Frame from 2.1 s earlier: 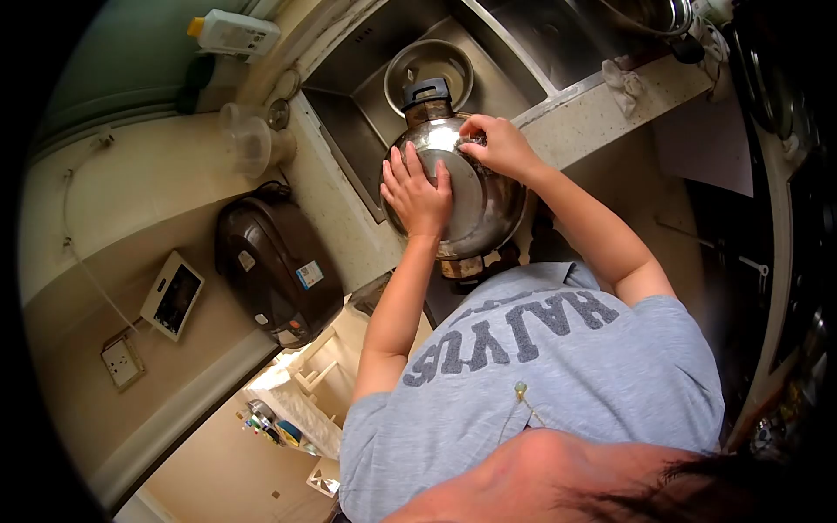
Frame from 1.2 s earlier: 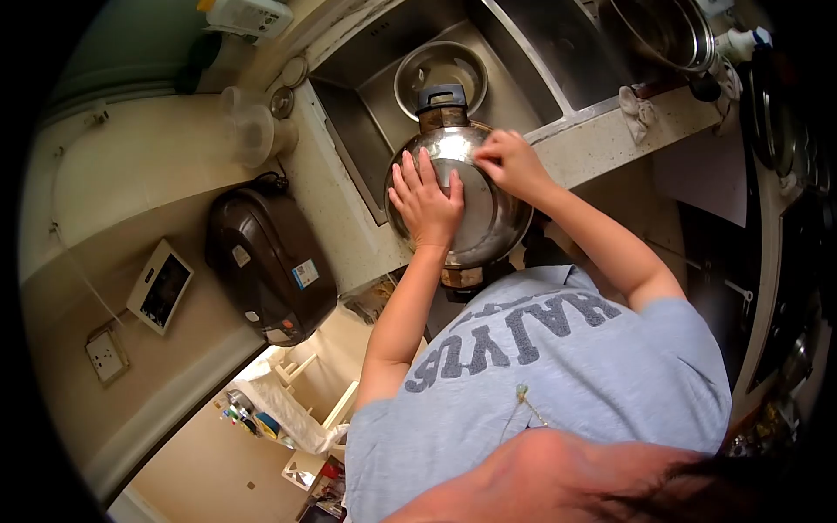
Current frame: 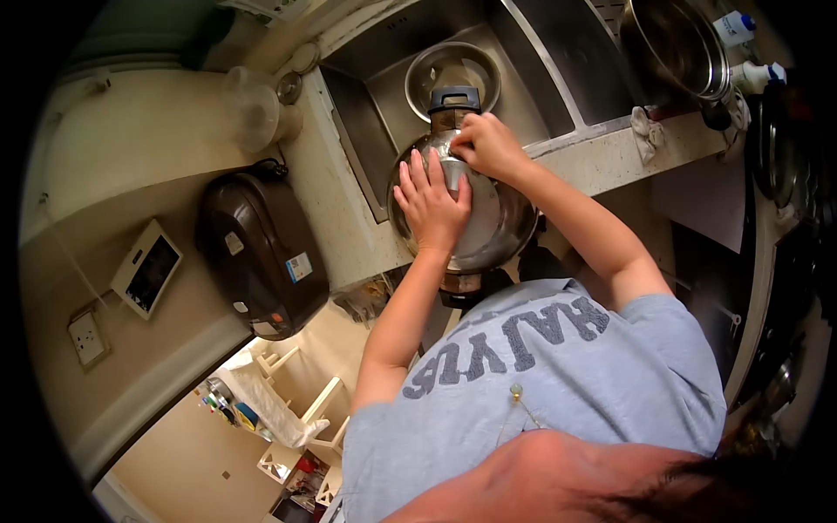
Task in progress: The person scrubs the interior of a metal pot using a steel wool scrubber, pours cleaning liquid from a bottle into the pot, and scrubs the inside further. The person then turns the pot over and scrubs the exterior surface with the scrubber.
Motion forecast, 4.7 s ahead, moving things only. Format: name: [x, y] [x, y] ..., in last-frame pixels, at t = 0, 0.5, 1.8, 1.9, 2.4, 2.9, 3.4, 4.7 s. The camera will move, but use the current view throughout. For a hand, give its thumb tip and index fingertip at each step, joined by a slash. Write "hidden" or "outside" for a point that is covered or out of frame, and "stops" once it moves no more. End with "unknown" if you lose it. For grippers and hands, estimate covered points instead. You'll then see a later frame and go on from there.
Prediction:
steel wool scrubber: [454, 149] [465, 156] [459, 166] [444, 140] [449, 151] [434, 154] [465, 154] [449, 149]
right hand: [457, 146]/[457, 143] [464, 156]/[463, 152] [457, 170]/[458, 164] [446, 138]/[448, 134] [450, 151]/[451, 145] [436, 156]/[436, 150] [463, 156]/[463, 151] [453, 154]/[449, 149]

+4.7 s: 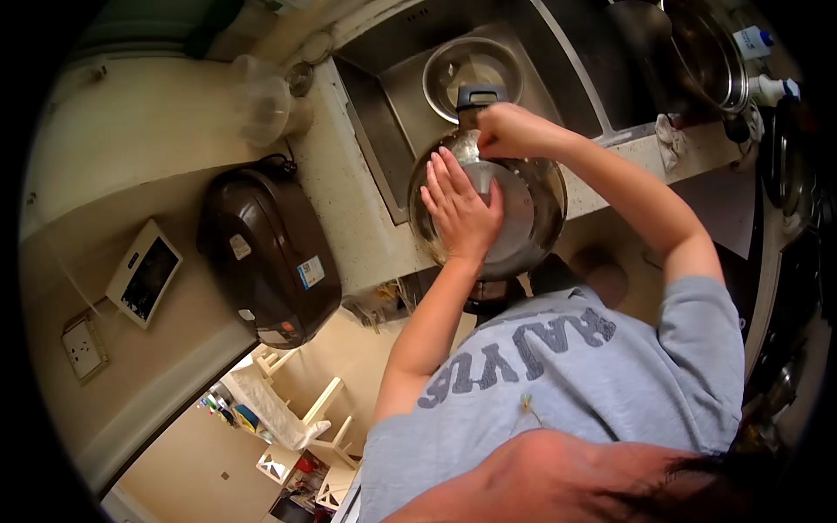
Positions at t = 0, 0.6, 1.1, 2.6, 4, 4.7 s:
steel pot with black handles: [488, 205] [488, 206] [489, 206] [513, 198] stops
steel wool scrubber: [480, 149] [453, 139] [465, 148] [520, 143] [530, 136] [523, 136]
right hand: [484, 154]/[480, 150] [457, 137]/[455, 134] [469, 151]/[467, 144] [523, 153]/[519, 145] [536, 137]/[534, 139] [533, 133]/[527, 132]

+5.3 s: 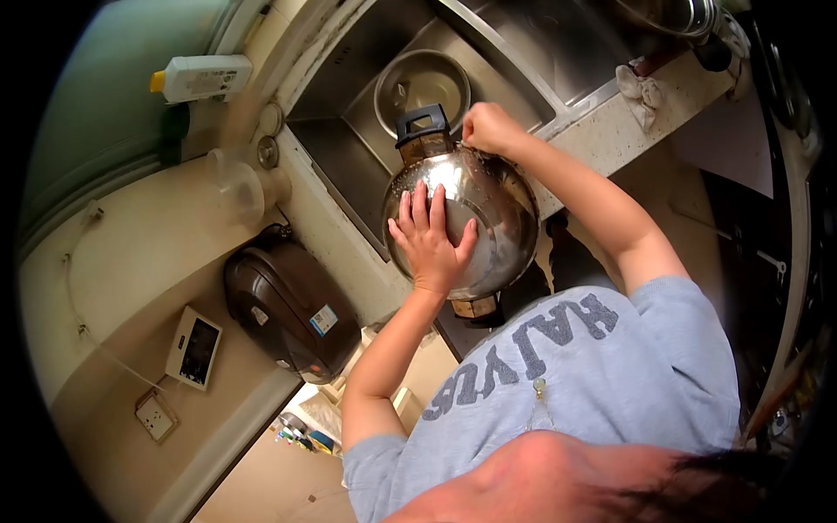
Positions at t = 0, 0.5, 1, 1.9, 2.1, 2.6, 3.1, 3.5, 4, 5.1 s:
steel wool scrubber: [468, 146] [467, 137] [484, 152] [465, 135] [451, 152] [464, 146] [461, 143] [459, 141] [532, 194] [507, 166]
right hand: [470, 136]/[468, 139] [468, 134]/[467, 131] [492, 154]/[483, 152] [465, 127]/[462, 130] [454, 155]/[456, 147] [475, 152]/[469, 149] [485, 157]/[481, 146] [469, 147]/[465, 141] [535, 200]/[537, 197] [514, 162]/[507, 159]

